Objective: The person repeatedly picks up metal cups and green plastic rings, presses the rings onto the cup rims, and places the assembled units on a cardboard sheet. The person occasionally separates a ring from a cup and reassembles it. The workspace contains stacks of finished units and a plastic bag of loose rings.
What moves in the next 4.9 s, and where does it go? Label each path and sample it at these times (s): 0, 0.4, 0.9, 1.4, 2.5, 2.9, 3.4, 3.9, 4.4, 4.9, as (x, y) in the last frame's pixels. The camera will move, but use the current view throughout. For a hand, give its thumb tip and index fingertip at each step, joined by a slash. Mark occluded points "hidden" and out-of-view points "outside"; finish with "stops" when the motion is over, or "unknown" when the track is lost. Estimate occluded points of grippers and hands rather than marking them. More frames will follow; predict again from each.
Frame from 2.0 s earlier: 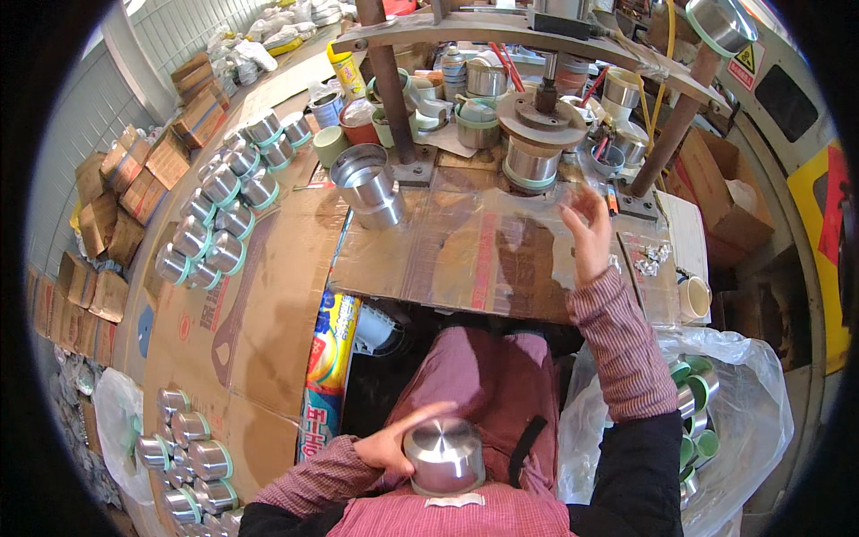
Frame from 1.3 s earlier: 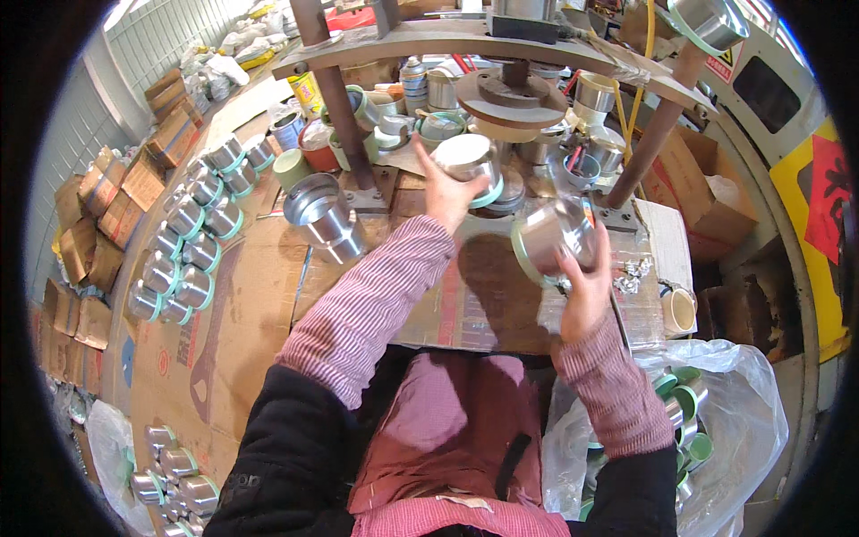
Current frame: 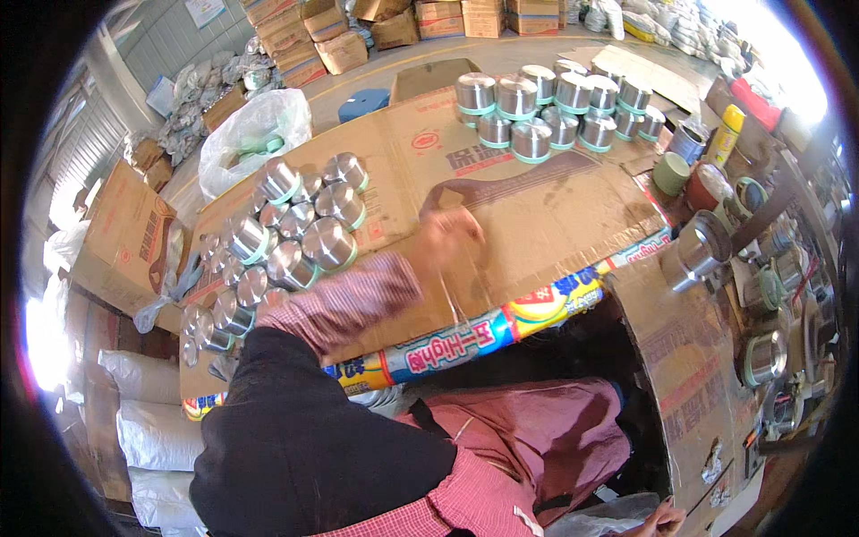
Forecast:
steel cup with green ring: (764, 357) (764, 357) (764, 357) (764, 357) outside outside hidden hidden hidden hidden
steel cup with green ring: (346, 172) (353, 171) (547, 183) (695, 356) (765, 357) stops
steel cup with green ring: (279, 180) (279, 180) (279, 180) (279, 180) (279, 180) (279, 180) (279, 180) (282, 177) (619, 298) (680, 349)
left hand: (472, 227)/(476, 239) (362, 181)/(344, 154) (520, 163)/(540, 148) (646, 373)/(694, 321) (735, 370)/(752, 307) (647, 418)/(659, 406) (376, 202)/(378, 192) (289, 168)/(264, 160) (577, 331)/(625, 264) (642, 375)/(678, 299)
right hand: (670, 494)/(662, 516) (669, 470)/(662, 495) (650, 460)/(647, 481) (724, 412)/(738, 415) unknown

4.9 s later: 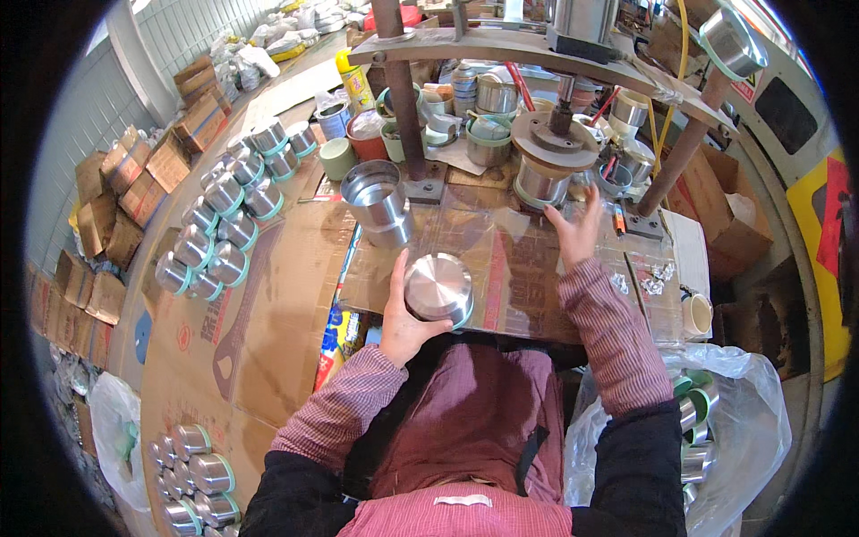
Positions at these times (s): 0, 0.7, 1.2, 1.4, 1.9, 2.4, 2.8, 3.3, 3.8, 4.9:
steel cup with green ring: (541, 183) (664, 348) (682, 460) hidden hidden hidden hidden hidden hidden hidden
steel cup with green ring: (438, 289) (542, 174) (540, 180) (540, 180) (540, 180) (540, 180) (540, 180) (540, 180) (540, 180) (607, 256)
steel cup with green ring: hidden hidden hidden hidden (152, 463) (163, 443) (208, 433) (194, 365) (427, 288) (545, 175)
steel cup with green ring: hidden hidden hidden hidden (183, 443) (205, 430) (265, 384) stops
steel cup with green ring: hidden hidden hidden hidden (164, 453) (183, 440) (245, 424) stops
left hand: (453, 324)/(406, 251) (553, 192)/(505, 142) (531, 334)/(528, 286) (448, 378)/(441, 380) (197, 394)/(197, 394) (174, 430)/(161, 425) (228, 444)/(207, 406) (231, 380)/(186, 319) (441, 322)/(423, 247) (549, 196)/(505, 137)
right hand: (545, 207)/(591, 182) (648, 374)/(703, 346) (682, 464)/(700, 453) (684, 425)/(688, 428) (575, 335)/(597, 349) (546, 350)/(569, 362) (519, 343)/(541, 356) (553, 336)/(574, 350) (559, 221)/(592, 198) (586, 281)/(636, 246)

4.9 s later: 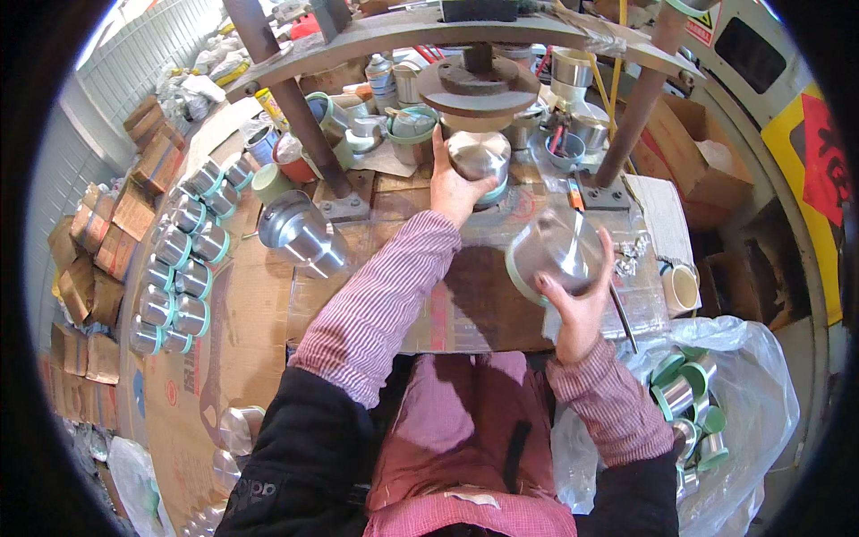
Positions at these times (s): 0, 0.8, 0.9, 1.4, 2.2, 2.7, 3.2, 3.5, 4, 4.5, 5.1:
steel cup with green ring: (554, 255) (691, 437) (690, 435) (684, 434) hidden hidden hidden hidden hidden hidden hidden
steel cup with green ring: (478, 164) (478, 175) (478, 175) (478, 175) (478, 175) (478, 175) (532, 194) (588, 325) (711, 452) (704, 449) hidden
steel cup with green ring: (243, 430) (250, 426) (250, 426) (287, 377) (401, 289) (402, 259) (437, 162) (472, 162) (478, 169) stops
left hand: (492, 184)/(431, 128) (255, 414)/(231, 380) (253, 418)/(229, 383) (300, 397)/(271, 345) (420, 328)/(354, 254) (416, 288)/(351, 227) (457, 179)/(389, 145) (485, 180)/(434, 137) (420, 363)/(407, 314) (389, 413)/(396, 416) (247, 450)/(214, 436)
right hand: (535, 284)/(596, 229) (691, 438)/(719, 427) (691, 435)/(718, 424) (699, 430)/(716, 417) (578, 322)/(577, 303) (478, 197)/(531, 160) (509, 207)/(567, 180) (554, 360)/(628, 304) (691, 454)/(725, 463) (700, 442)/(720, 431) (617, 367)/(618, 352)

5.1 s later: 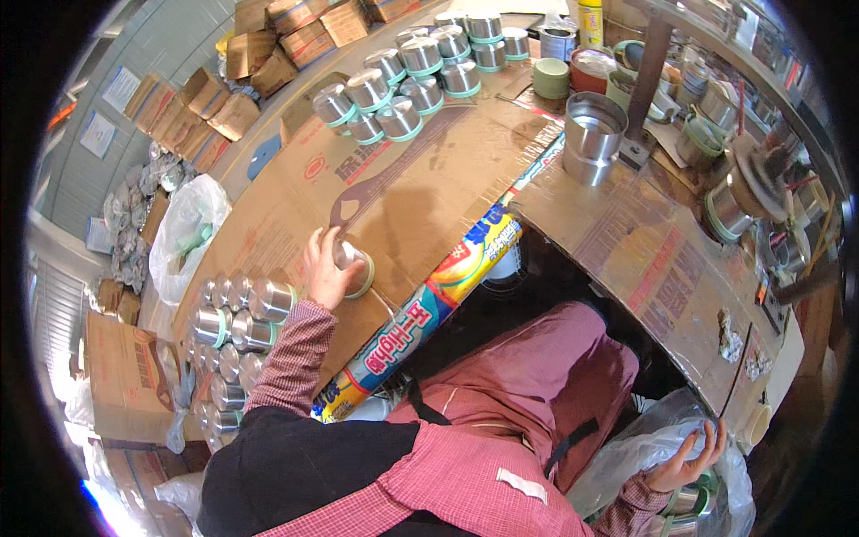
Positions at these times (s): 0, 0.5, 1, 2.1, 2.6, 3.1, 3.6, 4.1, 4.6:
steel cup with green ring: (730, 208) (730, 208) (730, 208) (699, 517) outside hidden hidden hidden hidden
steel cup with green ring: (349, 268) (478, 230) (627, 240) (728, 205) stops
steel cup with green ring: (211, 326) (211, 326) (211, 326) (211, 326) (211, 326) (211, 326) (225, 323) (278, 291) (293, 286)
cluster of steel cups with green rings: (239, 342) (239, 342) (239, 342) (239, 342) (239, 342) (239, 342) (239, 342) (239, 342) (271, 329)
left hand: (361, 262)/(338, 228) (468, 256)/(458, 187) (603, 279)/(612, 195) (705, 236)/(696, 167) (623, 355)/(624, 352) (361, 274)/(362, 258) (227, 310)/(209, 295) (275, 310)/(262, 287) (217, 315)/(207, 305)
right hand: (696, 434)/(706, 424) (684, 390)/(689, 379) (713, 278)/(740, 267) (680, 528)/outside outside (712, 365)/(727, 355) (641, 322)/(648, 305) (619, 298)/(619, 280) (479, 333)/(471, 321)

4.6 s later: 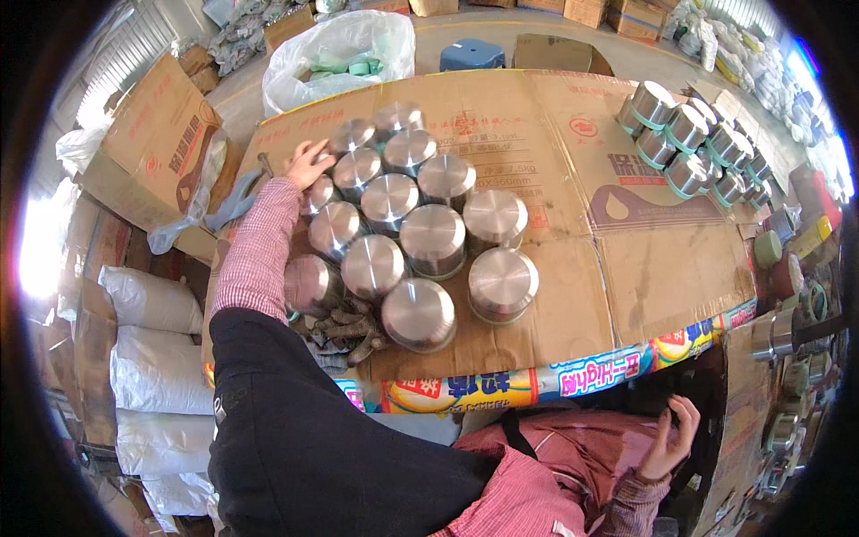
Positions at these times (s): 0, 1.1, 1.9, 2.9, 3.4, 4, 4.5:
steel cup with green ring: (495, 220) (594, 229) (643, 267) stops
steel cup with green ring: (243, 270) (243, 270) (243, 270) (243, 270) (245, 275) (295, 176) (754, 402)
cluster of steel cups with green rings: (383, 222) (498, 254) (533, 254) (628, 237) stops
left hand: (331, 160)/(324, 141) (528, 156)/(536, 128) (487, 159)/(489, 126) (328, 240)/(299, 220) (282, 274)/(264, 266) (298, 177)/(263, 149) (711, 386)/(762, 353)
right hand: (665, 415)/(669, 404) (470, 384)/(471, 346) (538, 351)/(532, 326) (519, 397)/(506, 384) (537, 392)/(534, 372) (573, 383)/(587, 367) (714, 446)/(730, 439)

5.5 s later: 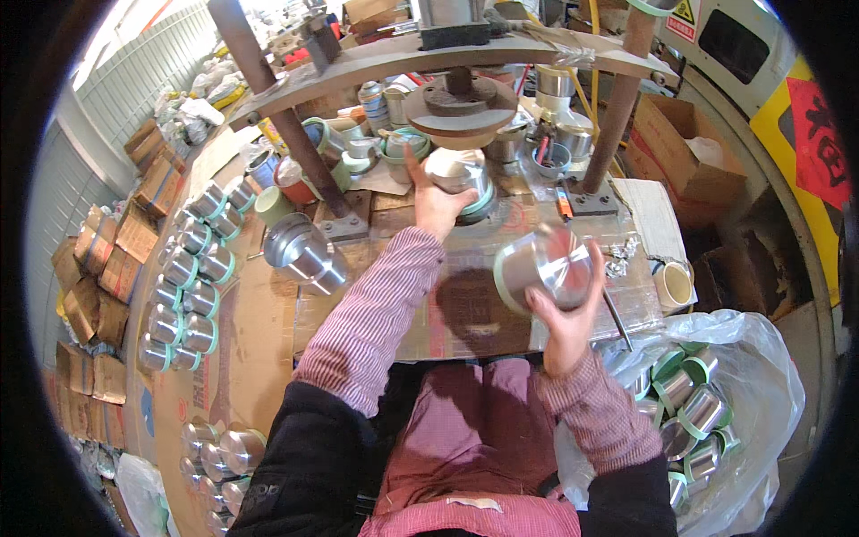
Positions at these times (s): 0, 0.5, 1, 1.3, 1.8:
steel cup with green ring: (544, 271) (607, 370) (575, 366) (610, 384) (668, 419)
steel cup with green ring: (243, 450) (243, 450) (245, 448) (254, 397) (397, 304)
left hand: (472, 196)/(401, 151) (386, 337)/(374, 284) (253, 452)/(226, 418) (260, 416)/(232, 374) (403, 327)/(369, 262)
right hand: (527, 297)/(592, 245) (584, 400)/(650, 355) (552, 396)/(615, 344) (584, 412)/(649, 372) (648, 429)/(672, 408)

